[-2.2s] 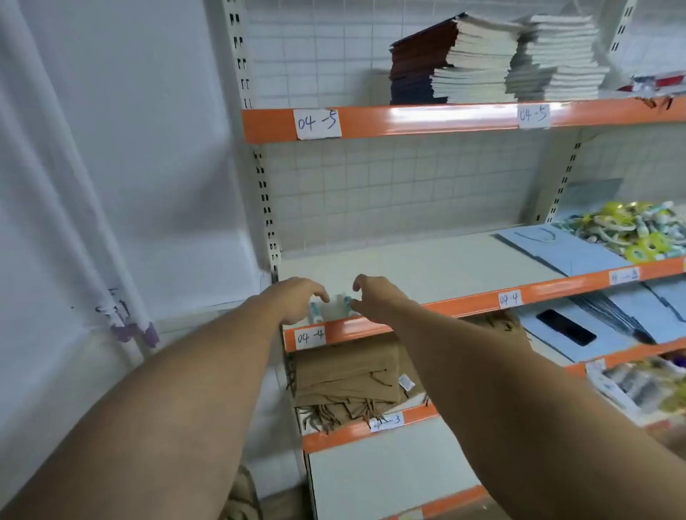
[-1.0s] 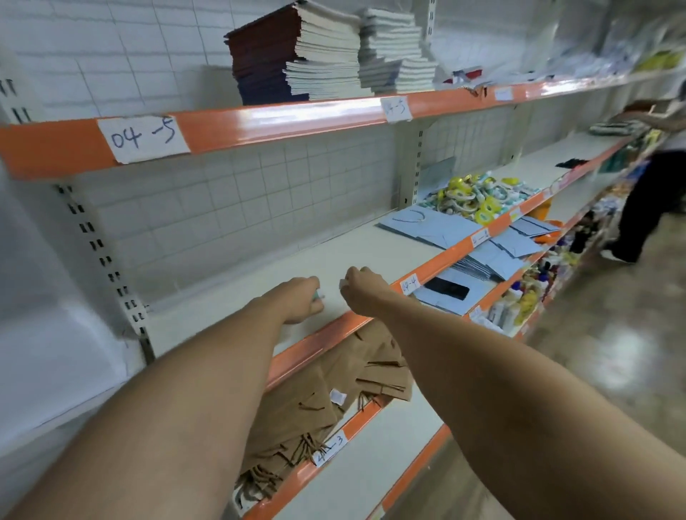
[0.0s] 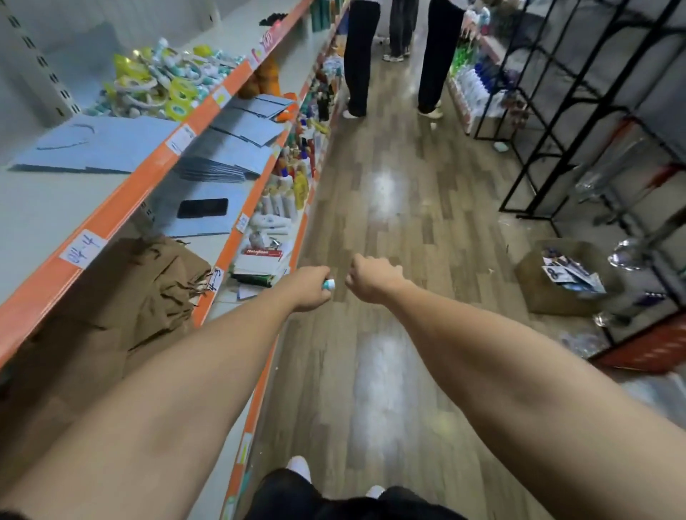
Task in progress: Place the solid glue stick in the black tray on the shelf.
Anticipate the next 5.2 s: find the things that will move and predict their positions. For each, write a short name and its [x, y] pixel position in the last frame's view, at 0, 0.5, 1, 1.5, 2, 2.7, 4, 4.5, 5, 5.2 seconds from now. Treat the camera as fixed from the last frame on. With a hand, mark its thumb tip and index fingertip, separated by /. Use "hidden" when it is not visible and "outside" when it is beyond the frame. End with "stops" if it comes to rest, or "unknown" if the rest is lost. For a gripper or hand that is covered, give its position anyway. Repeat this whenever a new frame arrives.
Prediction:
teal and white glue stick: [326, 285] [311, 274] [310, 260] [336, 202] [331, 169] [340, 134] [349, 81] [351, 70] [353, 55] [345, 49]
teal and white glue stick: [348, 281] [335, 274] [333, 257] [360, 200] [351, 162] [357, 125] [362, 75] [364, 61] [366, 46] [357, 39]
left hand: [326, 292]/[323, 287] [306, 274]/[310, 268] [305, 256]/[312, 252] [334, 196]/[339, 194] [329, 163]/[334, 161] [338, 127]/[342, 126] [348, 72]/[351, 72] [352, 63]/[354, 62] [354, 48]/[355, 47] [346, 42]/[347, 42]
right hand: [348, 276]/[359, 271] [329, 274]/[334, 272] [326, 259]/[331, 257] [354, 201]/[357, 201] [345, 163]/[348, 162] [353, 126]/[355, 127] [358, 75]/[360, 77] [361, 61]/[362, 63] [363, 46]/[364, 48] [355, 40]/[355, 42]

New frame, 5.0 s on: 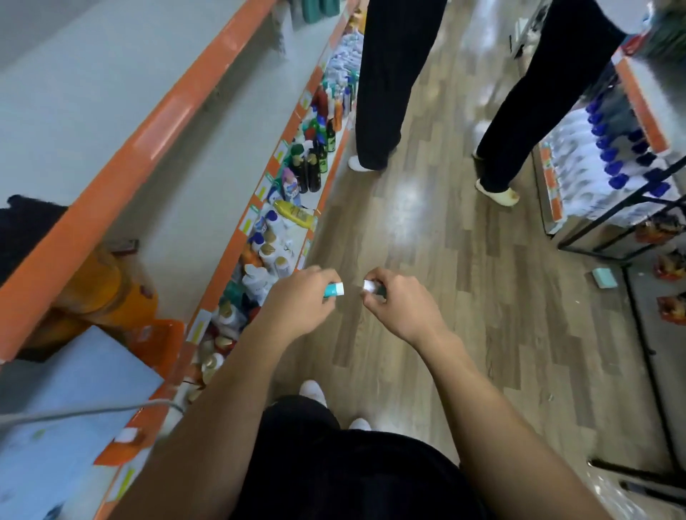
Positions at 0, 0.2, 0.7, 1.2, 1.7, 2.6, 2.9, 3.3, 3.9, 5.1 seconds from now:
teal and white glue stick: [332, 289] [314, 253] [206, 264] [151, 381] outside outside outside outside outside outside
teal and white glue stick: [374, 286] [352, 244] [238, 236] [170, 325] outside outside outside outside outside outside
left hand: [332, 295]/[338, 282] [313, 253]/[319, 244] [209, 266]/[209, 254] [152, 380]/[139, 363] outside outside outside outside outside outside
right hand: [366, 291]/[368, 283] [344, 250]/[346, 241] [233, 244]/[232, 240] [164, 342]/[152, 335] outside outside outside outside outside outside

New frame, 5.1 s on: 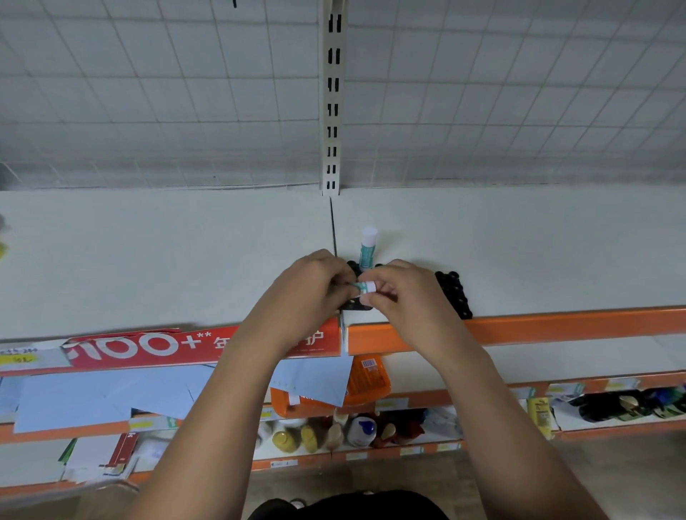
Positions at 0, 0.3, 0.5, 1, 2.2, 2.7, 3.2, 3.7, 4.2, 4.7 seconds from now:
teal and white glue stick: [359, 287] [343, 260] [337, 238] [354, 242] [358, 254] stops
left hand: [355, 286]/[352, 280] [340, 255]/[328, 236] [337, 232]/[333, 213] [354, 237]/[361, 220] [359, 258]/[356, 241] [209, 288]/[199, 283] outside outside outside outside
right hand: [362, 295]/[357, 276] [366, 280]/[366, 260] [369, 264]/[378, 247] [364, 264]/[370, 258] [376, 271]/[379, 247] [233, 282]/[221, 261] outside outside outside outside

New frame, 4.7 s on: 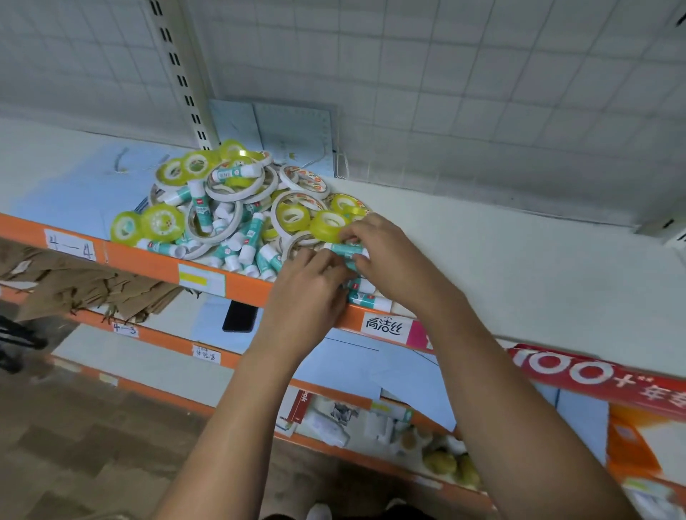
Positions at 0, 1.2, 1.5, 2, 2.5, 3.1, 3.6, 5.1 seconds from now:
teal and white glue stick: [345, 251] [574, 314] outside outside outside outside outside outside
teal and white glue stick: [349, 266] [518, 307] outside outside outside outside outside outside
left hand: [338, 287]/[348, 274] [503, 312]/[513, 297] [669, 352]/outside outside outside outside outside outside
right hand: [360, 256]/[342, 233] [579, 335]/[568, 301] outside outside outside outside outside outside

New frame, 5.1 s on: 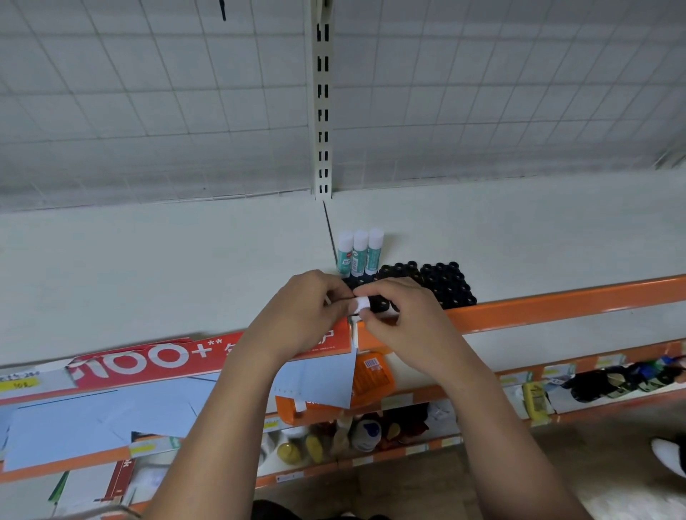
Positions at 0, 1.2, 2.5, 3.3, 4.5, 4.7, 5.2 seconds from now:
teal and white glue stick: [355, 306] [371, 268] [375, 263] stops
teal and white glue stick: outside outside outside outside outside outside [180, 277]
teal and white glue stick: outside outside outside outside outside outside [142, 306]
left hand: [356, 298]/[355, 300] [356, 265]/[347, 258] [360, 288]/[362, 289] outside outside outside [129, 308]/[145, 292]
right hand: [365, 310]/[353, 289] [378, 288]/[376, 268] [381, 257]/[378, 241] outside outside outside [185, 285]/[182, 266]

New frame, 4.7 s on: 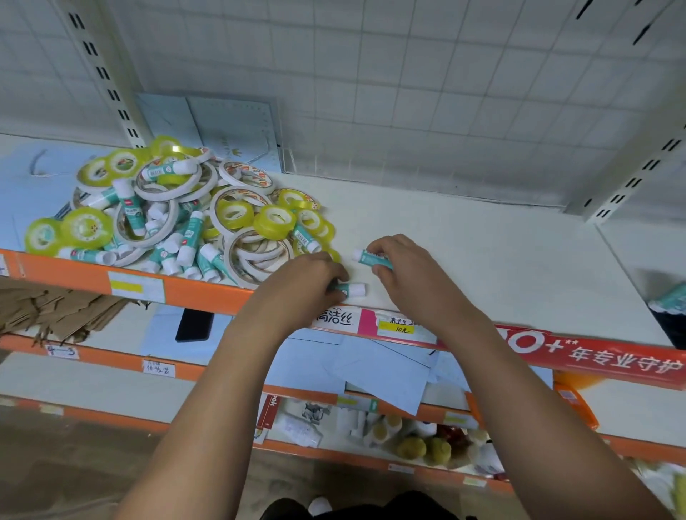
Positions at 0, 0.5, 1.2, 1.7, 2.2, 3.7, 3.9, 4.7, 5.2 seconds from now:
teal and white glue stick: [374, 259] [565, 274] outside outside outside outside outside outside outside
teal and white glue stick: [347, 289] [507, 290] outside outside outside outside outside outside outside
left hand: [344, 289]/[346, 276] [505, 290]/[507, 279] outside outside outside outside/[684, 318] outside outside outside
right hand: [377, 266]/[369, 254] [560, 283]/[552, 264] outside outside outside outside outside outside outside

